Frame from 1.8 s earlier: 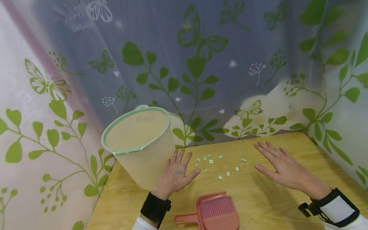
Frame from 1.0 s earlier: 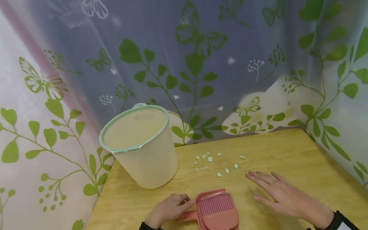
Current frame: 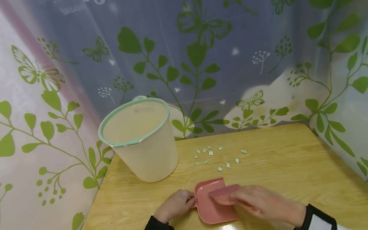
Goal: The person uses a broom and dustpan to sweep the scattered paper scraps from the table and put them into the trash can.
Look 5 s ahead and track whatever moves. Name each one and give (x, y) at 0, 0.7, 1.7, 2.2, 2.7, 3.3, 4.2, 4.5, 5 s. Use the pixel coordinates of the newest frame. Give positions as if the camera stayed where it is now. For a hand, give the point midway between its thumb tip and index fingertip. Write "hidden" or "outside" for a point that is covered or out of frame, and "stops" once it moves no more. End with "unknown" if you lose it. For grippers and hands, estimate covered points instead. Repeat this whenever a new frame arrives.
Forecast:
pink dustpan: (214, 202) (215, 199) (218, 196) stops
pink hand brush: (225, 194) (249, 176) (234, 185) (236, 149) (251, 166) (251, 169) (219, 193) (234, 155) (247, 167)
pale green paper scrap: (237, 160) hidden (227, 189) (210, 207) stops
pale green paper scrap: (244, 151) (244, 151) (244, 151) (244, 151) (244, 151) (244, 151) (214, 208) stops
pale green paper scrap: (228, 165) (228, 165) (228, 165) (228, 165) (228, 165) (228, 165) (228, 165) (228, 165) (234, 175)
right hand: (231, 194) (249, 173) (228, 176) (235, 151) (250, 162) (245, 167) (214, 180) (234, 156) (246, 166)

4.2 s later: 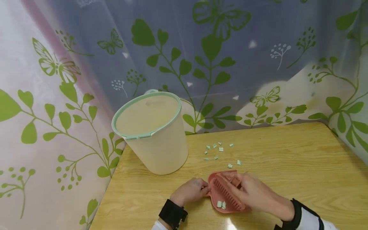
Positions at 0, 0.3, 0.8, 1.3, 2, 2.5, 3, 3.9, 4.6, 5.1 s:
pink hand brush: (229, 190) (246, 153) (259, 166) (271, 161) (237, 185) (252, 171) (237, 173) (225, 167) (225, 176) (227, 160)
pale green paper scrap: (239, 162) (239, 162) (245, 173) (249, 182) hidden hidden (229, 176) hidden hidden hidden
right hand: (225, 178) (246, 154) (258, 164) (262, 161) (231, 178) (244, 160) (236, 162) (217, 165) (223, 166) (229, 160)

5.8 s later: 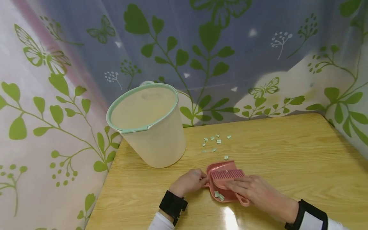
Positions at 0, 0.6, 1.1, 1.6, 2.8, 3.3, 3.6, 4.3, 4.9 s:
pink hand brush: (228, 179) (227, 156) (247, 145) (238, 153) (224, 164) (226, 162) (238, 161) (230, 158) (229, 169)
pale green paper scrap: (226, 157) (226, 157) (226, 157) (226, 157) (218, 172) (214, 161) (227, 163) (222, 163) (226, 158)
right hand: (229, 182) (231, 152) (246, 146) (236, 152) (224, 148) (231, 149) (240, 147) (228, 148) (233, 174)

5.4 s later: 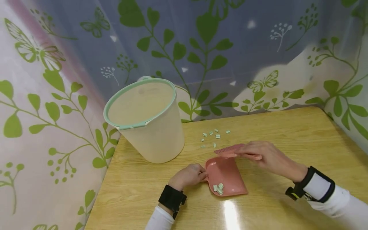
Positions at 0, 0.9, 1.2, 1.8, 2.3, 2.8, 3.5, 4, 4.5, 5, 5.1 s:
pink hand brush: (232, 151) (239, 144) (240, 147) (245, 151) (257, 150) (247, 152) (232, 125) (243, 141) (255, 143) (244, 158) (239, 162)
pale green paper scrap: (225, 153) (227, 152) (224, 158) (218, 169) (212, 180) stops
pale green paper scrap: (228, 132) (228, 132) (228, 132) (228, 132) (228, 132) (228, 132) (228, 132) (235, 150) (240, 159) (239, 162) (219, 165)
right hand: (237, 152) (245, 143) (245, 146) (250, 149) (251, 150) (241, 152) (231, 127) (241, 139) (249, 142) (240, 153) (236, 155)

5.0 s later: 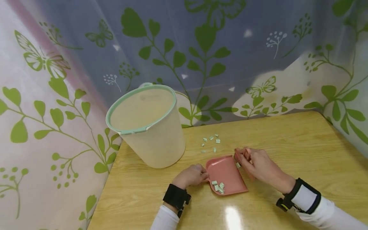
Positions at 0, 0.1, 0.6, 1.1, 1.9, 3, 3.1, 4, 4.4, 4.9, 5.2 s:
pink dustpan: (225, 175) (225, 176) (225, 175) (225, 175) (225, 176) (222, 176) (215, 177) (182, 175) (173, 161) (166, 144) (162, 126)
pink hand brush: (243, 162) (238, 166) (219, 144) (241, 148) (246, 148) (235, 142) (239, 146) stops
pale green paper scrap: (214, 183) (214, 183) (214, 183) (214, 183) (214, 183) (214, 183) (214, 183) (167, 188) (157, 176) (149, 160) (146, 144)
pale green paper scrap: (238, 165) (218, 168) (220, 185) (220, 185) (220, 185) (220, 185) (220, 185) (176, 188) (166, 175) (159, 158) (157, 140)
pale green paper scrap: (214, 150) (214, 150) (214, 150) (236, 154) (209, 177) (209, 177) (209, 177) (171, 178) (162, 164) (154, 148) (151, 132)
left hand: (207, 174) (207, 175) (207, 175) (207, 174) (207, 174) (202, 176) (196, 177) (163, 178) (154, 167) (139, 152) (141, 141)
right hand: (240, 157) (235, 159) (220, 143) (241, 145) (238, 149) (231, 138) (234, 140) (235, 146) stops

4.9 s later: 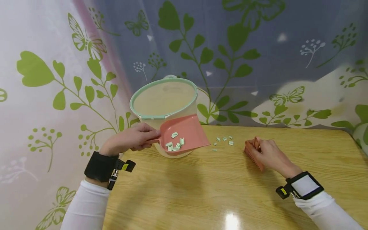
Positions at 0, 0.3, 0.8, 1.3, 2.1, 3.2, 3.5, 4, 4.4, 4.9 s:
pink dustpan: (183, 135) (182, 118) (174, 103) (158, 96) (159, 96) (217, 168) (222, 180) (222, 182) (220, 183) (218, 175)
pink hand brush: (254, 154) (254, 153) (254, 154) (254, 154) (253, 155) (252, 153) (245, 146) (219, 152) (240, 152) (250, 154)
pale green paper scrap: (169, 144) (169, 129) (167, 114) hidden hidden hidden hidden hidden hidden hidden
pale green paper scrap: (182, 141) (183, 125) (179, 109) (165, 100) hidden hidden hidden hidden hidden hidden
pale green paper scrap: (174, 135) (174, 120) (168, 105) (152, 98) hidden hidden hidden hidden hidden hidden
thin pale green paper scrap: (214, 150) (214, 150) (214, 150) (214, 150) (214, 150) (214, 150) (214, 150) (227, 154) (237, 157) (243, 164)
left hand: (157, 138) (161, 128) (158, 115) (150, 109) (148, 109) (198, 170) (202, 175) (202, 176) (200, 176) (198, 172)
right hand: (250, 148) (250, 148) (250, 149) (249, 150) (247, 151) (246, 149) (239, 144) (221, 149) (241, 149) (249, 154)

